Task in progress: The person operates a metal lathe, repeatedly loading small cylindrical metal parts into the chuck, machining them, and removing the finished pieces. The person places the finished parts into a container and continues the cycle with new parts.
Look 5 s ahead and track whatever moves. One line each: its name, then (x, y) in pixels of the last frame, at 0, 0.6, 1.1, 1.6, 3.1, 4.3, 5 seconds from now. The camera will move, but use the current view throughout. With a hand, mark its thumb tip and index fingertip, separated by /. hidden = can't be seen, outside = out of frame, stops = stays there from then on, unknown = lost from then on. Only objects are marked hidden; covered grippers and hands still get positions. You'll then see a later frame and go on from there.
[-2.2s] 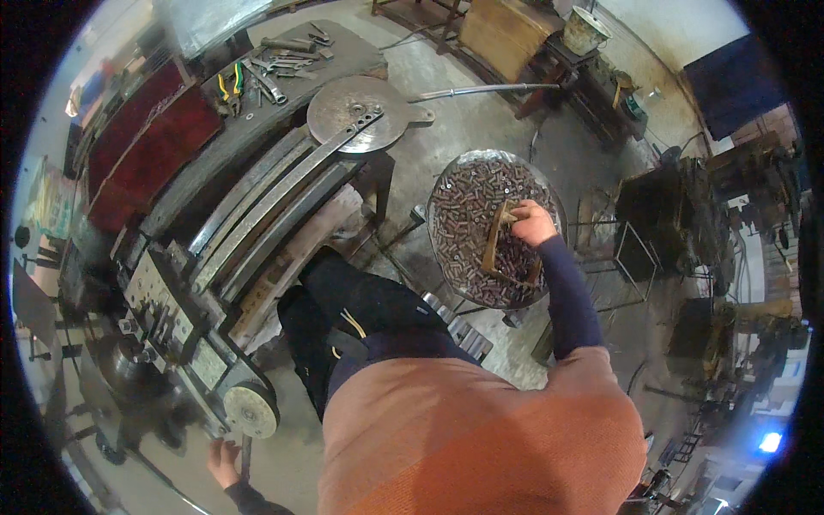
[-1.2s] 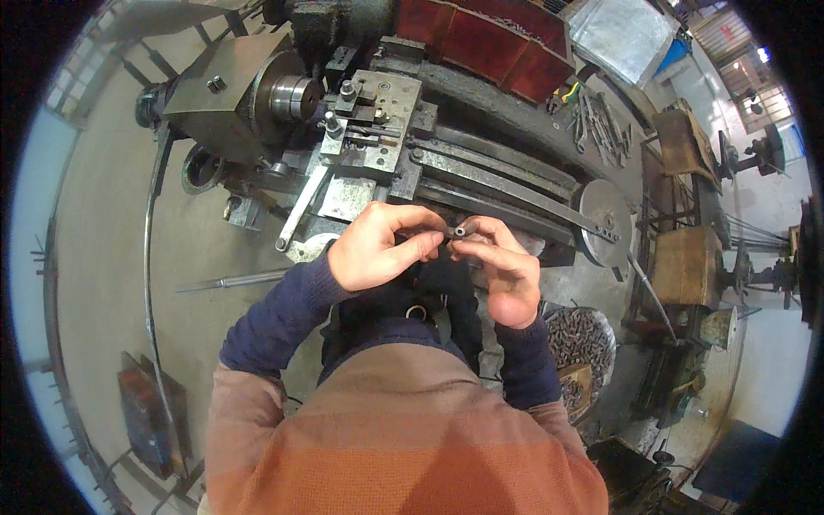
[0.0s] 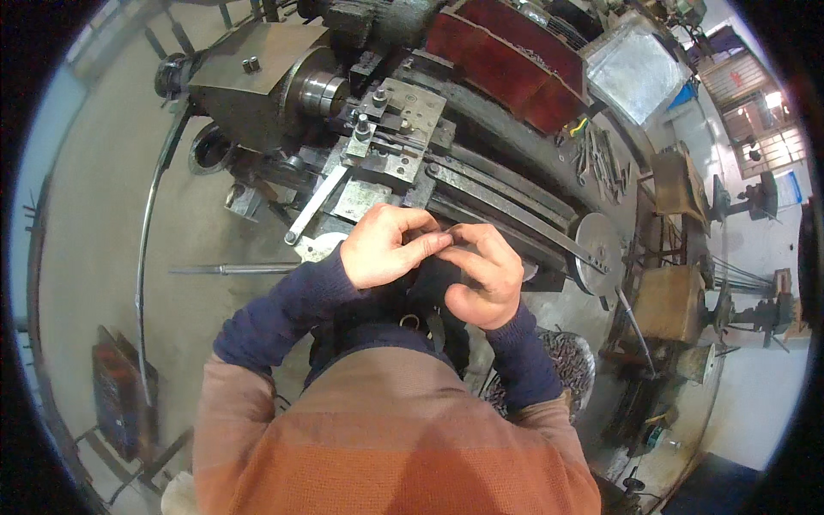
small cylindrical metal sleeve: (448, 236) (431, 232) (416, 215) (352, 102) hidden hidden hidden
long curved steel collet lever: (146, 225) (146, 225) (146, 225) (147, 236) (117, 195) stops
steel cross-slide lever with brass disc: (238, 269) (238, 269) (238, 269) (238, 269) (238, 269) (236, 291) (236, 279)
steel carriage lever with grey disc: (636, 330) (636, 330) (636, 330) (636, 330) (636, 330) (595, 340) (601, 333)
left hand: (445, 240)/(433, 241) (371, 203)/(381, 197) (246, 189)/(256, 169) (136, 269)/(135, 265) (235, 210)/(231, 205) (182, 286)/(171, 277) (170, 258)/(172, 256)
right hand: (446, 284)/(448, 249) (460, 287)/(428, 247) (450, 273)/(418, 231) (364, 108)/(359, 101) (558, 192)/(546, 168) (585, 361)/(592, 364) (591, 348)/(602, 352)

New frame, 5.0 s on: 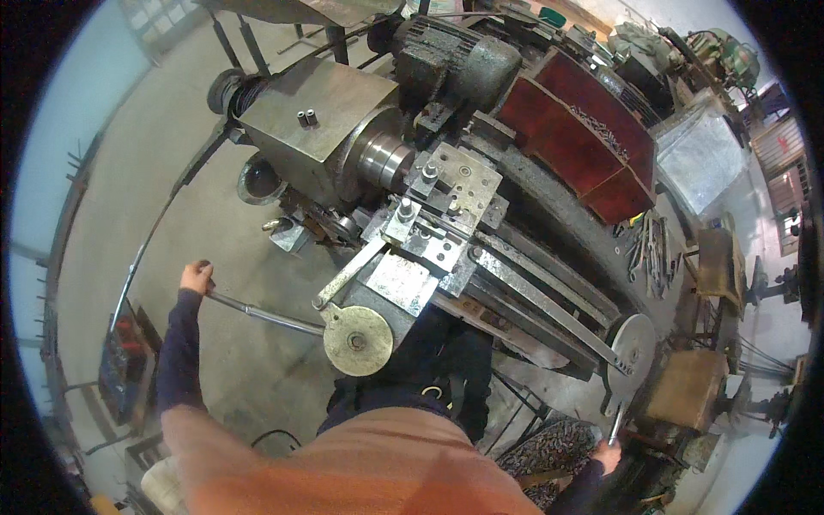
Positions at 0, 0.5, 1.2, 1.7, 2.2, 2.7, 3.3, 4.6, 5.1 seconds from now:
long curved steel collet lever: (152, 232) (152, 232) (152, 232) (152, 232) (145, 225) (188, 236) (184, 246) stops
steel carriage lever with grey disc: (615, 427) (646, 426) hidden hidden (648, 431) stops
small metal switch handle: (274, 227) (284, 220) (295, 219) (285, 225) stops
left hand: (206, 266)/(209, 264) (283, 226)/(274, 222) (295, 226)/(286, 225) (283, 236)/(277, 231) (148, 207)/(143, 201) (187, 273)/(180, 288) (313, 233)/(325, 216) (216, 126)/(225, 110) (261, 176)/(273, 151)
right hand: (602, 440)/(612, 446) (643, 425)/(653, 426) (650, 287)/(660, 258) (524, 220)/(518, 182) (407, 171)/(408, 163) (405, 166)/(411, 160) (380, 264)/(334, 236) (607, 438)/(614, 420) (537, 487)/(543, 484)

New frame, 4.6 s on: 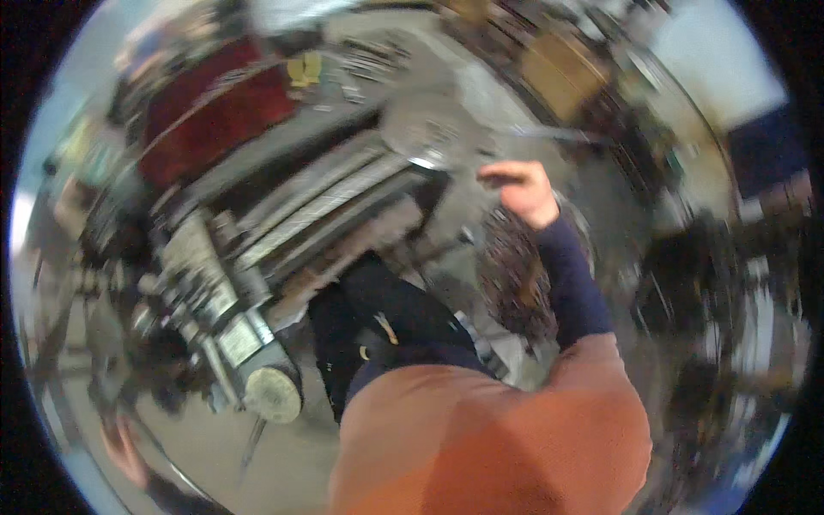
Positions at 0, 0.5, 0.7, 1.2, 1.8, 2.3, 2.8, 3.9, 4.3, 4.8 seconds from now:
small cylindrical metal sleeve: hidden hidden hidden hidden (531, 245) (332, 317) (307, 311) (302, 319) (310, 325) (315, 329)
left hand: (116, 425)/(109, 413) (154, 407)/(141, 390) (164, 418)/(151, 399) (173, 419)/(159, 400) (188, 436)/(174, 415) (312, 332)/(329, 323) (298, 319)/(330, 330) (288, 328)/(314, 332) (306, 331)/(306, 329) (303, 339)/(309, 332)
right hand: (503, 193)/(484, 177) (550, 270)/(551, 262) (538, 266)/(545, 260) (539, 263)/(545, 254) (547, 269)/(528, 255) (384, 348)/(341, 331) (353, 340)/(313, 323) (349, 342)/(303, 330) (349, 345)/(316, 332) (346, 360)/(322, 339)

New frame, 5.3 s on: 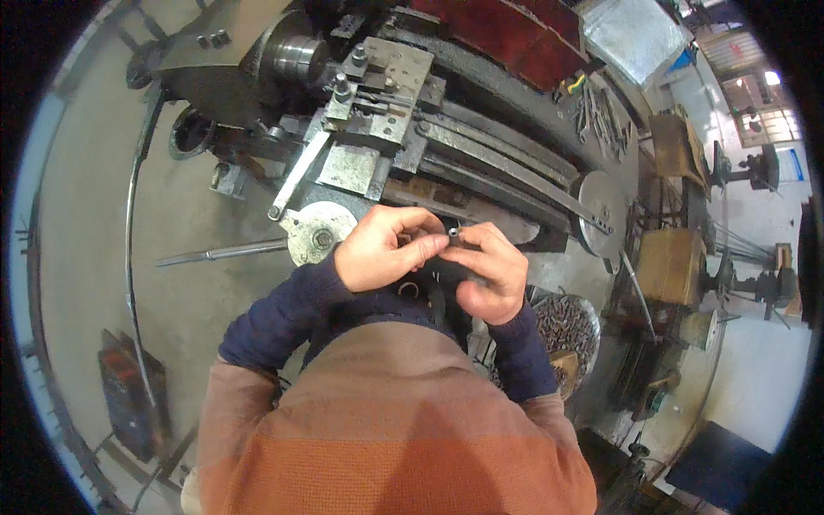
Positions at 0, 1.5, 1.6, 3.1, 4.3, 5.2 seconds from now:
small cylindrical metal sleeve: (453, 233) (328, 68) (330, 69) hidden hidden hidden
long curved steel collet lever: (129, 225) (108, 210) (108, 205) (101, 219) stops
steel cross-slide lever with brass disc: (221, 252) (221, 252) (221, 252) (218, 266) (231, 236) (244, 191)
steel carriage lever with grey disc: (639, 294) hidden hidden (619, 297) (625, 294) (620, 298)
left hand: (443, 242)/(440, 241) (93, 257)/(91, 253) (93, 254)/(91, 250) (163, 275)/(165, 271) (176, 218)/(180, 219) (202, 157)/(205, 160)
right hand: (461, 283)/(450, 250) (335, 71)/(334, 69) (338, 71)/(336, 68) (616, 316)/(619, 316) (619, 310)/(626, 309) (614, 311)/(622, 317)

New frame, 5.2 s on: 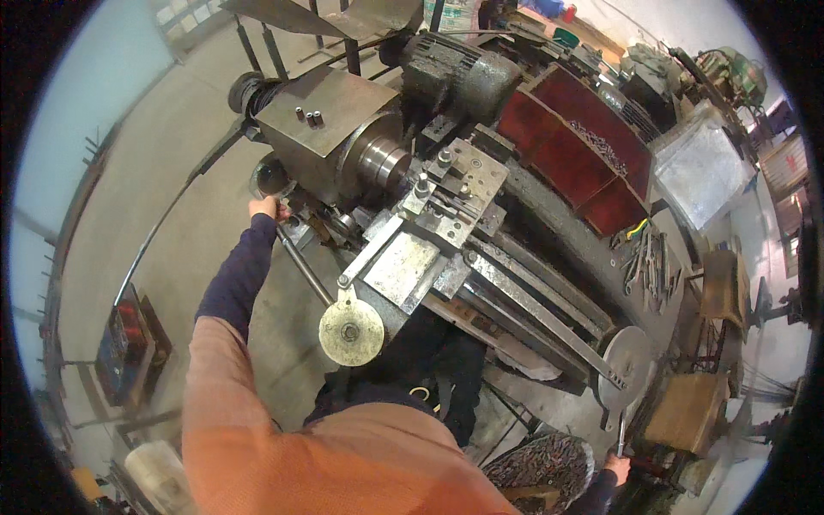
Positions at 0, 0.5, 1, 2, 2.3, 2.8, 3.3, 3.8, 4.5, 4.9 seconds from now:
small cylindrical metal sleeve: hidden hidden hidden hidden (375, 229) (399, 275) (372, 252) (403, 174) hidden hidden
long curved steel collet lever: (165, 216) (165, 216) (165, 216) (205, 213) (170, 259) (170, 259) (170, 259) (185, 237) (176, 185) (169, 200)
left hand: (275, 200)/(277, 204) (261, 207)/(259, 206) (296, 231)/(286, 226) (196, 253)/(185, 259) (249, 256)/(252, 248) (382, 266)/(401, 291) (353, 260)/(356, 255) (188, 273)/(180, 261) (169, 209)/(169, 197) (285, 236)/(277, 230)
right hand: (613, 454)/(620, 461) (610, 435)/(629, 429) (602, 399)/(608, 388) (402, 180)/(409, 171) (402, 272)/(379, 238) (403, 320)/(392, 285) (400, 283)/(383, 257) (413, 185)/(417, 176) (415, 191)/(409, 175) (570, 335)/(575, 301)

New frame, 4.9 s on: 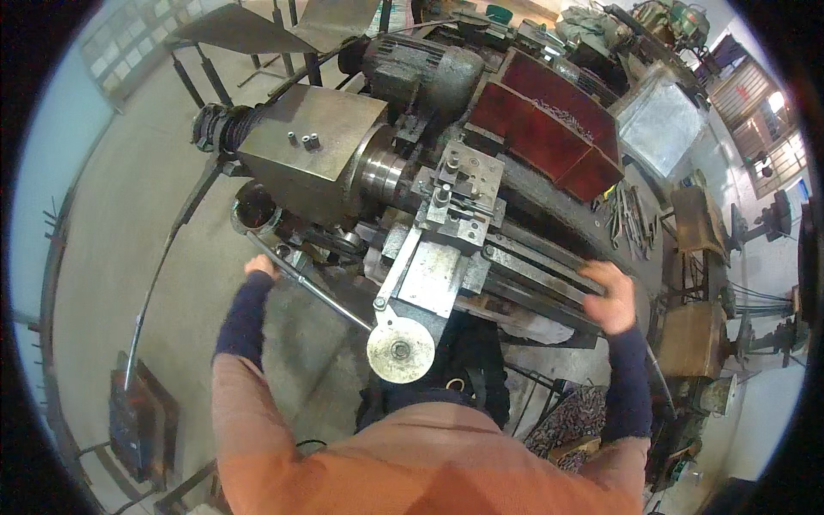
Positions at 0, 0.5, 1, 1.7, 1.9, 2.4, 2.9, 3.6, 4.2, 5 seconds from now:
small cylindrical metal sleeve: hidden hidden hidden hidden hidden hidden hidden (410, 190) (465, 303) hidden
long curved steel collet lever: (166, 251) (166, 251) (166, 251) (166, 251) (166, 251) (166, 251) (166, 251) (195, 277) (189, 317) (189, 317)
steel cross-slide lever with brass disc: (306, 283) (306, 283) (316, 292) (321, 295) (301, 290) stops
steel carriage lever with grey disc: (661, 380) (657, 376) (624, 389) (658, 370) (657, 379) (657, 379) (657, 379) (657, 379) (657, 379) hidden
left hand: (273, 269)/(264, 264) (238, 252)/(240, 254) (258, 242)/(255, 241) (262, 240)/(260, 242) (245, 252)/(238, 251) (277, 264)/(267, 261) (199, 251)/(192, 243) (209, 322)/(189, 317) (453, 290)/(461, 308) (384, 250)/(385, 250)
right hand: (587, 299)/(584, 269) (649, 378)/(658, 372) (616, 404)/(621, 407) (649, 363)/(657, 364) (627, 375)/(647, 364) (615, 358)/(619, 346) (462, 209)/(456, 185) (427, 222)/(422, 200) (481, 346)/(473, 321) (582, 200)/(581, 163)

